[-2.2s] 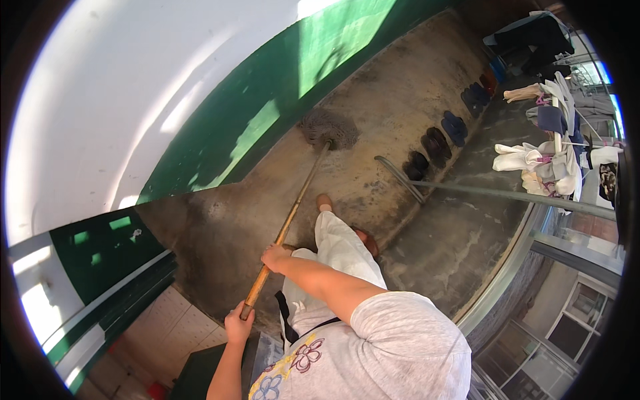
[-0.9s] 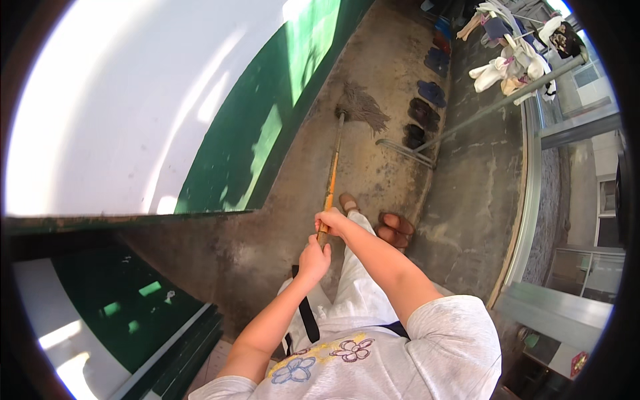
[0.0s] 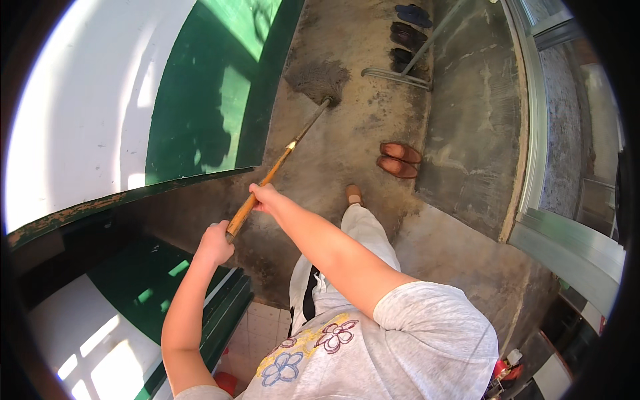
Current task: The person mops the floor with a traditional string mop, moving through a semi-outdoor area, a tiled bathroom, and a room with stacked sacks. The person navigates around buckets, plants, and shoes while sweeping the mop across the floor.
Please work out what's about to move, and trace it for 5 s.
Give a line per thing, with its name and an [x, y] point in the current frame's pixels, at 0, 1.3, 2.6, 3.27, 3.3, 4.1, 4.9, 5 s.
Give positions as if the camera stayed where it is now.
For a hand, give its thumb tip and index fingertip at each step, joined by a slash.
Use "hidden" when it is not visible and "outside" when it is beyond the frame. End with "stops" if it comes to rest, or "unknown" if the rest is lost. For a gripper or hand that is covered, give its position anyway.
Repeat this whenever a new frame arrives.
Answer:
string mop with wooden handle: [288, 152] [283, 214] [290, 277] [242, 275] [240, 274] [167, 260] [206, 272] [216, 278]
left hand: [230, 244]/[230, 228] [253, 284]/[249, 275] [293, 257]/[297, 260] [261, 255]/[263, 256] [260, 255]/[262, 256] [179, 248]/[181, 249] [223, 258]/[227, 259] [234, 262]/[238, 263]
right hand: [251, 186]/[252, 190] [270, 230]/[271, 230] [307, 299]/[307, 295] [272, 296]/[271, 292] [269, 294]/[269, 290] [178, 271]/[179, 269] [239, 278]/[241, 274] [253, 282]/[255, 278]

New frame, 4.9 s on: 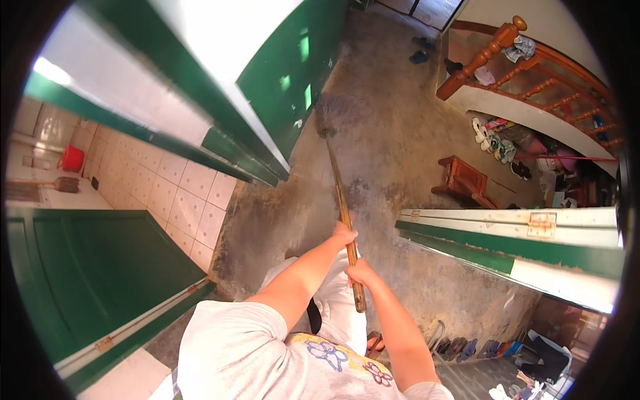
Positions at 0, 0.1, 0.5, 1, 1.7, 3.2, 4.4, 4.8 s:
string mop with wooden handle: [341, 198] [335, 216] [346, 282] [312, 299] [209, 270] [96, 149] [83, 122] [79, 133]
left hand: [358, 233]/[349, 230] [356, 253]/[349, 251] [375, 310]/[371, 309] [356, 322]/[352, 322] [242, 282]/[241, 284] [111, 150]/[111, 152] [93, 119]/[94, 120] [89, 130]/[89, 131]
right hand: [347, 271]/[350, 272] [345, 293]/[348, 293] [381, 354]/[387, 345] [369, 367]/[362, 347] [248, 320]/[238, 298] [93, 161]/[94, 159] [79, 122]/[79, 121] [77, 122]/[79, 121]

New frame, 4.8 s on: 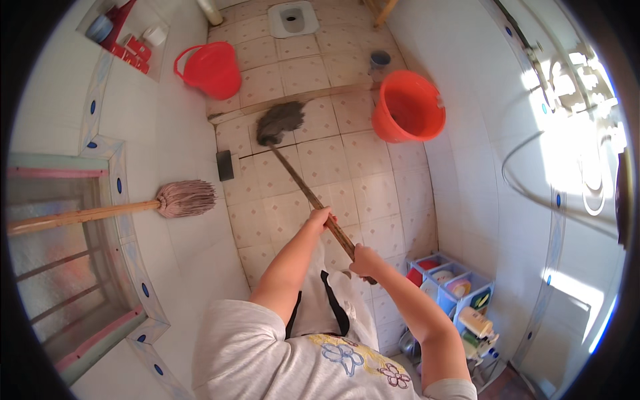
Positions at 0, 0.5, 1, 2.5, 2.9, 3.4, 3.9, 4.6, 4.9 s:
string mop with wooden handle: [310, 195] [361, 249] [403, 303] [361, 361] outside outside [361, 391] [355, 330] [358, 370]
left hand: [330, 208]/[330, 213] [367, 263]/[362, 264] [391, 315]/[385, 314] [351, 355]/[349, 352] outside/[331, 399] [345, 398]/[347, 399] [336, 382]/[341, 381] [340, 322]/[341, 318] [343, 360]/[345, 357]
right hand: [355, 264]/[359, 259] [384, 326]/[384, 321] [372, 366]/[384, 354] outside outside outside outside [342, 372]/[342, 371] outside

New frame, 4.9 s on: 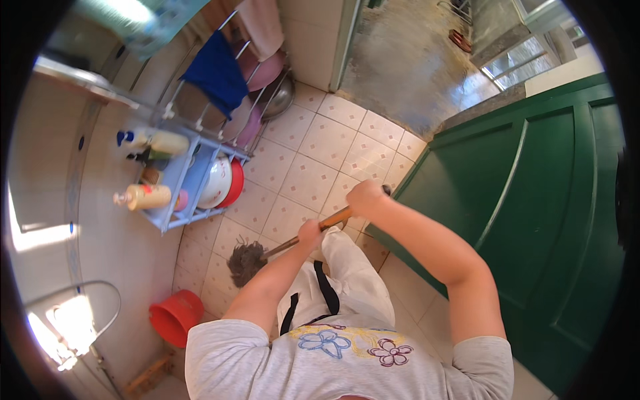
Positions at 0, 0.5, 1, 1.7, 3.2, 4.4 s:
string mop with wooden handle: [305, 236] [433, 136] [429, 113] [359, 183] [300, 305] [428, 71]
left hand: [324, 231]/[319, 230] [442, 150]/[439, 145] [426, 140]/[425, 142] [327, 211]/[326, 210] [278, 287]/[284, 289] [418, 93]/[423, 91]
right hand: [358, 207]/[361, 205] [499, 141]/[505, 135] [446, 162]/[452, 169] [303, 236]/[302, 241] [304, 291]/[298, 291] [431, 98]/[432, 101]

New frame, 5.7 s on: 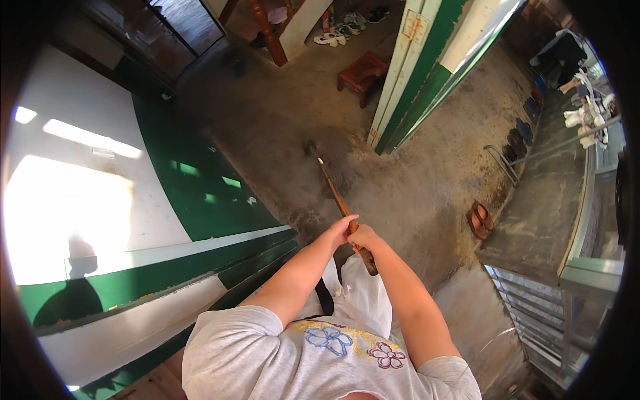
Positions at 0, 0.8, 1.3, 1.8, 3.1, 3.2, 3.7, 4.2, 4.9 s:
string mop with wooden handle: [340, 202] [306, 66] [335, 28] [365, 6] [377, 2] [371, 6] [336, 14] [293, 34] [227, 71]
left hand: [355, 215]/[356, 221] [316, 89]/[316, 90] [337, 46]/[334, 49] [367, 22]/[366, 25] [375, 13]/[374, 15] [369, 19]/[368, 21] [333, 35]/[332, 37] [286, 54]/[285, 55] [216, 84]/[216, 83]
right hand: [348, 240]/[350, 239] [299, 81]/[305, 82] [323, 32]/[326, 34] [356, 5]/[357, 7] [358, 8]/[359, 10] [350, 12]/[352, 13] [303, 12]/[304, 13] [259, 37]/[258, 40] [186, 65]/[186, 68]

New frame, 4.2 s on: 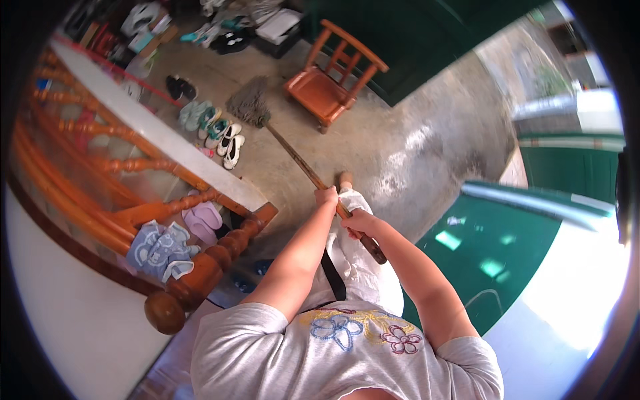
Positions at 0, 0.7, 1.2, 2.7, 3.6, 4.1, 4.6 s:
string mop with wooden handle: [312, 177] [367, 272] [384, 308] [237, 349] [193, 368] [171, 369] [160, 365]
translucent plastic door curtain: [175, 365] [175, 365] [175, 365] [175, 365] [149, 375] [136, 378] hidden
left hand: [336, 190]/[333, 193] [364, 287]/[360, 288] [366, 304]/[363, 302] [235, 333]/[241, 328] [148, 384]/[147, 385] [173, 367]/[178, 365] [161, 358]/[162, 357]
right hand: [348, 227]/[352, 229] [362, 335]/[363, 333] [351, 339]/[346, 340] [245, 359]/[244, 357] [205, 368]/[205, 369] [179, 372]/[178, 372] [164, 370]/[161, 366]

